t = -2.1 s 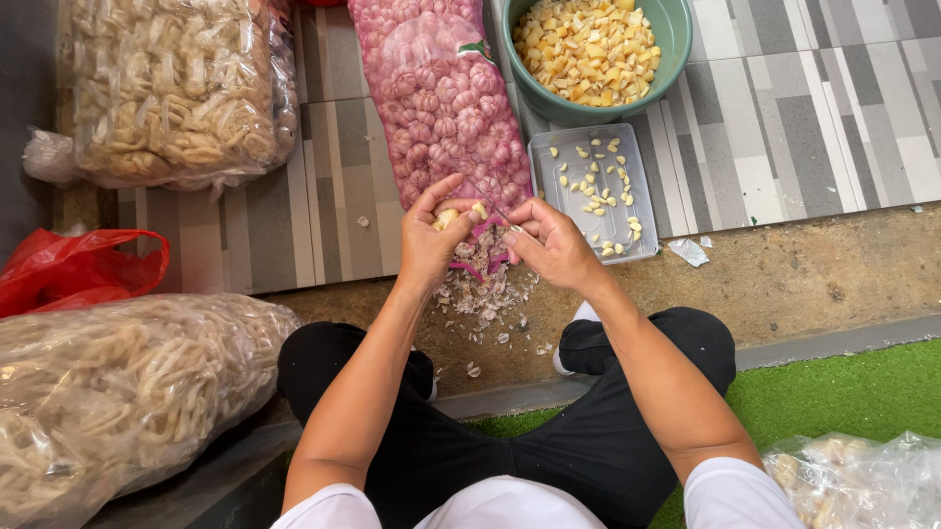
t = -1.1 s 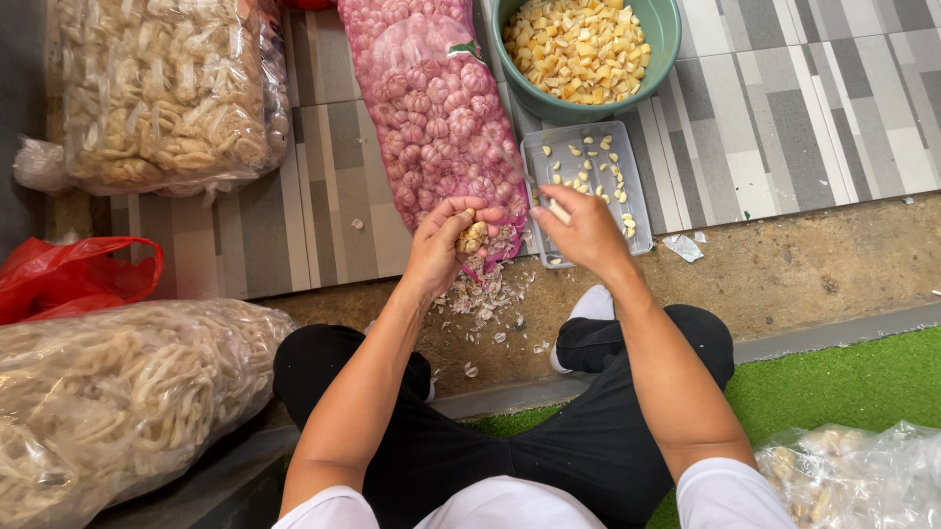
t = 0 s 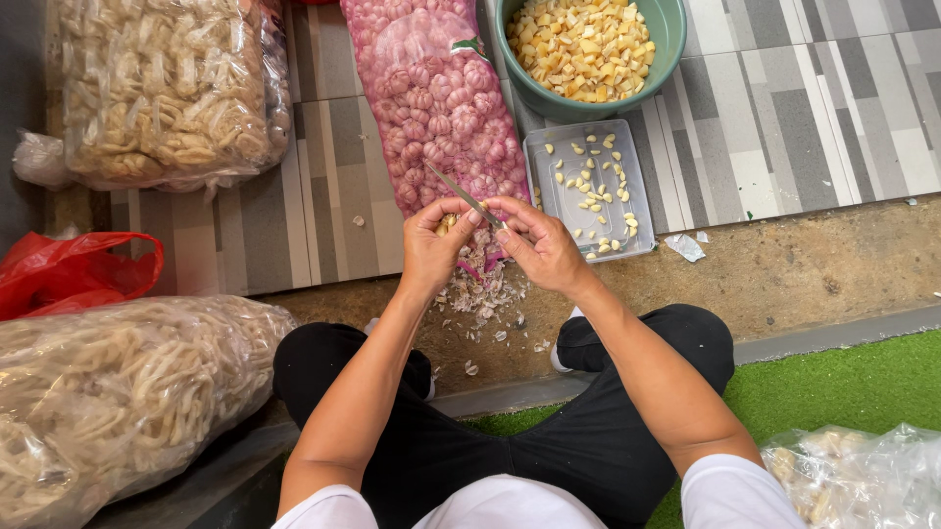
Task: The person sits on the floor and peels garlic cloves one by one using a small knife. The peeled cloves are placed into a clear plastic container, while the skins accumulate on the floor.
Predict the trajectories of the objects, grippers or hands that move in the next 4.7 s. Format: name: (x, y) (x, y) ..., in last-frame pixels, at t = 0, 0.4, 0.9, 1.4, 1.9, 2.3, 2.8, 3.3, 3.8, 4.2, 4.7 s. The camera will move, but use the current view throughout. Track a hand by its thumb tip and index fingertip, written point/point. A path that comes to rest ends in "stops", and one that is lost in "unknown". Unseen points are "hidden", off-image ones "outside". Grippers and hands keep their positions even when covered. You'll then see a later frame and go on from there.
small paring knife: (478, 207) (496, 214) (495, 215) (493, 199) (480, 207) (480, 207) (485, 210) (495, 206) (504, 203) (492, 218) (489, 213)
left hand: (477, 214)/(476, 206) (493, 226)/(493, 217) (471, 215)/(465, 193) (471, 213)/(467, 197) (479, 219)/(479, 209) (481, 218)/(479, 212) (473, 215)/(474, 202) stops
right hand: (498, 236)/(489, 201) (504, 224)/(493, 198) (500, 239)/(484, 202) (509, 227)/(493, 197) (500, 237)/(489, 201) (500, 234)/(490, 204) (506, 233)/(491, 211) (509, 229)/(497, 204) (515, 220)/(506, 195) (500, 236)/(488, 202) (503, 234)/(488, 204)

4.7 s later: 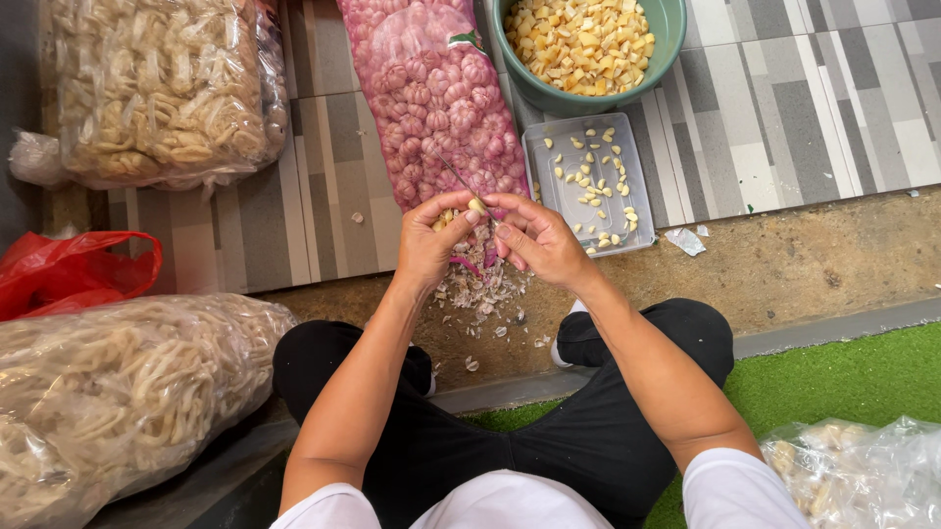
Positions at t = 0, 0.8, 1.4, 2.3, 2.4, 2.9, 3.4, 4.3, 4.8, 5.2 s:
small paring knife: (487, 210) (496, 189) (500, 198) (517, 181) (511, 182) (501, 190) (501, 218) (497, 209) (469, 201) (466, 201)
handful of garlic cloves: (444, 219) (452, 223) (459, 227) (466, 232) (466, 233) (467, 236) (467, 242) (449, 217) (445, 222) (439, 224)
garlic clove: (476, 206) (461, 199) (493, 226) hidden hidden hidden hidden hidden hidden hidden
plump garlic clove: hidden hidden hidden hidden hidden (464, 216) (477, 224) (474, 200) (470, 200) (466, 204)
left hand: (473, 216)/(471, 198) (454, 199)/(452, 172) (484, 217)/(482, 217) (474, 215)/(475, 202) (474, 213)/(476, 204) (465, 208)/(476, 198) (470, 208)/(472, 213) (470, 207)/(474, 194) (473, 206)/(467, 200) (468, 210)/(461, 206)
right hand: (501, 231)/(486, 200) (511, 220)/(499, 192) (491, 235)/(492, 215) (524, 209)/(524, 196) (518, 213)/(519, 200) (510, 219)/(509, 205) (484, 238)/(488, 210) (500, 222)/(488, 192) (487, 230)/(479, 189) (487, 233)/(478, 194)

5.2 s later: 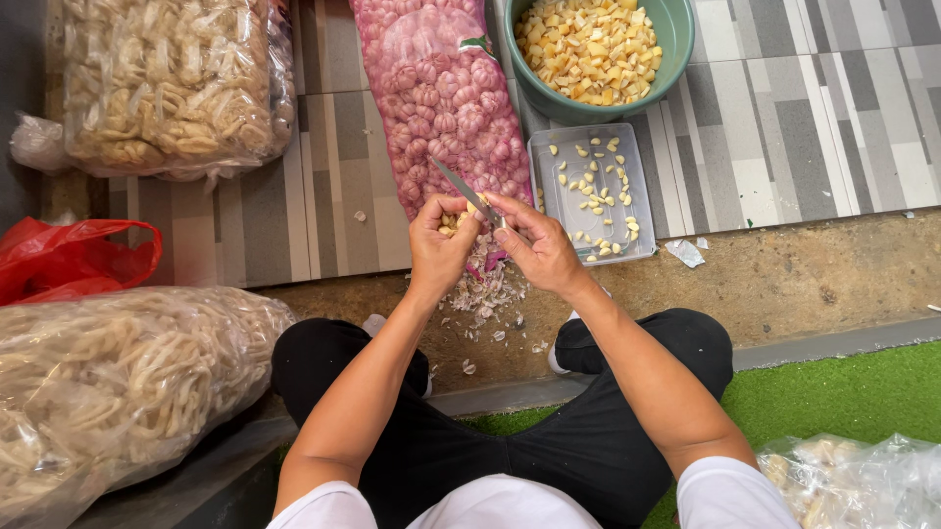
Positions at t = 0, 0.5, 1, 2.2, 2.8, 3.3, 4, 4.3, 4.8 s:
small paring knife: (478, 203) (488, 202) (494, 198) (483, 212) (482, 214) (482, 213) (507, 215) (509, 200) (499, 225)
left hand: (479, 212)/(471, 207) (488, 218)/(478, 213) (471, 208)/(480, 191) (481, 213)/(481, 179) (482, 216)/(481, 190) (486, 221)/(485, 196) (492, 226)/(495, 199) (483, 219)/(483, 186) (492, 228)/(490, 194)
right hand: (497, 236)/(489, 196) (500, 231)/(494, 199) (509, 226)/(497, 200) (505, 242)/(496, 199) (508, 244)/(496, 200) (508, 243)/(495, 201) (513, 231)/(502, 203) (527, 232)/(511, 194) (512, 239)/(493, 209)

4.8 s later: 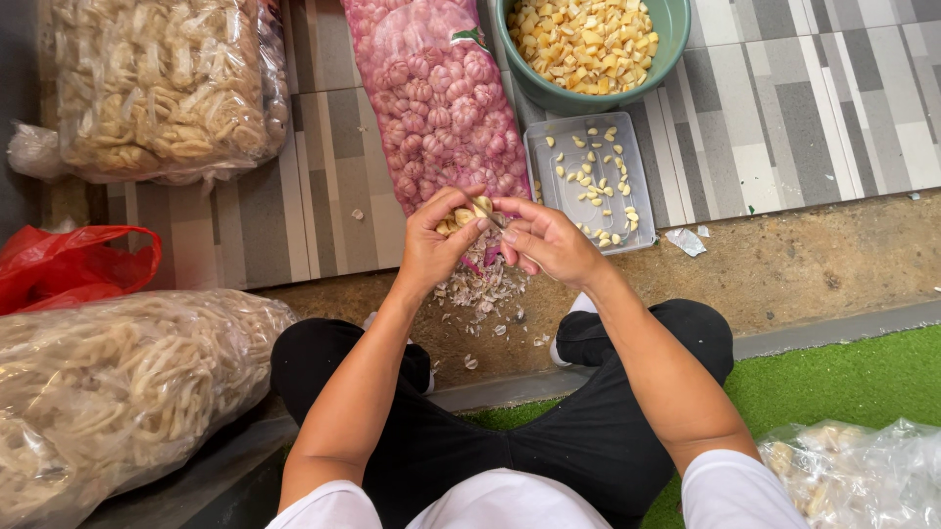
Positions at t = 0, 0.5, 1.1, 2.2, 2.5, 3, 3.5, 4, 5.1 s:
small paring knife: (493, 220) (582, 162) (493, 220) (479, 204) (492, 214) (494, 203) (473, 205) (472, 206) (500, 218)
plump garlic clove: (481, 206) (600, 175) hidden hidden hidden hidden hidden hidden hidden
left hand: (486, 223)/(482, 190) (463, 209)/(465, 185) (481, 214)/(473, 194) (476, 209)/(471, 189) (473, 209)/(466, 187) (473, 205)/(467, 182) (475, 211)/(475, 197) (475, 216)/(476, 206) (479, 223)/(481, 208)
right hand: (505, 234)/(486, 204) (589, 183)/(602, 154) (502, 235)/(487, 199) (496, 231)/(483, 196) (500, 230)/(489, 189) (508, 224)/(491, 197) (499, 231)/(489, 193) (498, 232)/(488, 201) (511, 226)/(493, 214)

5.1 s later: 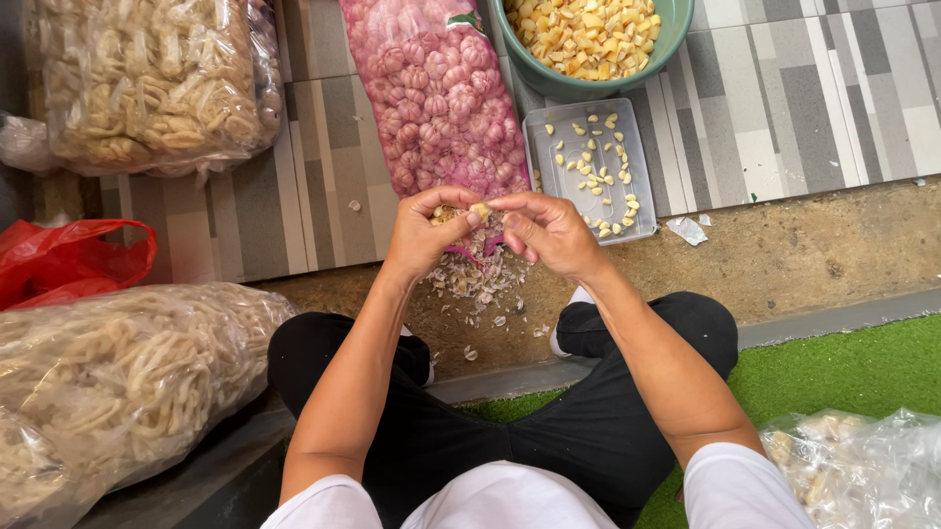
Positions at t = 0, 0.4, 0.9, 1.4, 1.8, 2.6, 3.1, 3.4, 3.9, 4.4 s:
small paring knife: (497, 210) (498, 203) (484, 201) (489, 198) (488, 197) (486, 199) (487, 193) (493, 200) (509, 164) (516, 163)
handful of garlic cloves: (444, 215) (437, 207) (445, 210) (449, 212) (444, 212) (450, 216) (450, 215) (466, 226) (468, 224) (468, 218)
garlic clove: (479, 212) (469, 195) (477, 199) (483, 201) (479, 199) (478, 196) (476, 196) (478, 193) (502, 209) (509, 211)
left hand: (476, 215)/(478, 200) (469, 202)/(464, 184) (477, 204)/(472, 193) (480, 208)/(477, 196) (476, 206)/(475, 194) (471, 203)/(471, 188) (473, 203)/(473, 181) (468, 196)/(473, 185) (498, 221)/(488, 208) (496, 216)/(493, 206)
right hand: (508, 219)/(490, 206) (514, 210)/(504, 209) (501, 218)/(485, 195) (506, 213)/(491, 199) (510, 213)/(489, 198) (505, 217)/(487, 194) (506, 213)/(490, 188) (502, 214)/(487, 188) (506, 212)/(502, 202) (512, 207)/(510, 200)

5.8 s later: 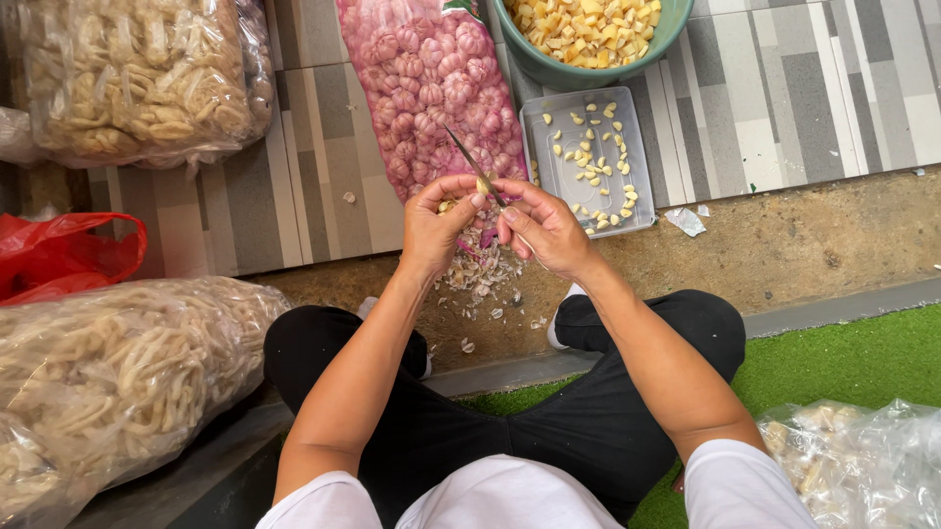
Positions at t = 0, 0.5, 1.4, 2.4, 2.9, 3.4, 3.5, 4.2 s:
small garlic clove: (482, 187) (487, 195) (491, 205) (480, 193) (474, 190) (484, 189) stops
left hand: (479, 199)/(477, 183) (485, 202)/(480, 193) (492, 210)/(487, 200) (483, 202)/(476, 189) (470, 196)/(467, 164) (478, 198)/(464, 180) (478, 200)/(456, 172) (479, 197)/(480, 178)
right hand: (508, 215)/(490, 186) (507, 214)/(490, 188) (507, 214)/(501, 207) (504, 219)/(489, 188) stops

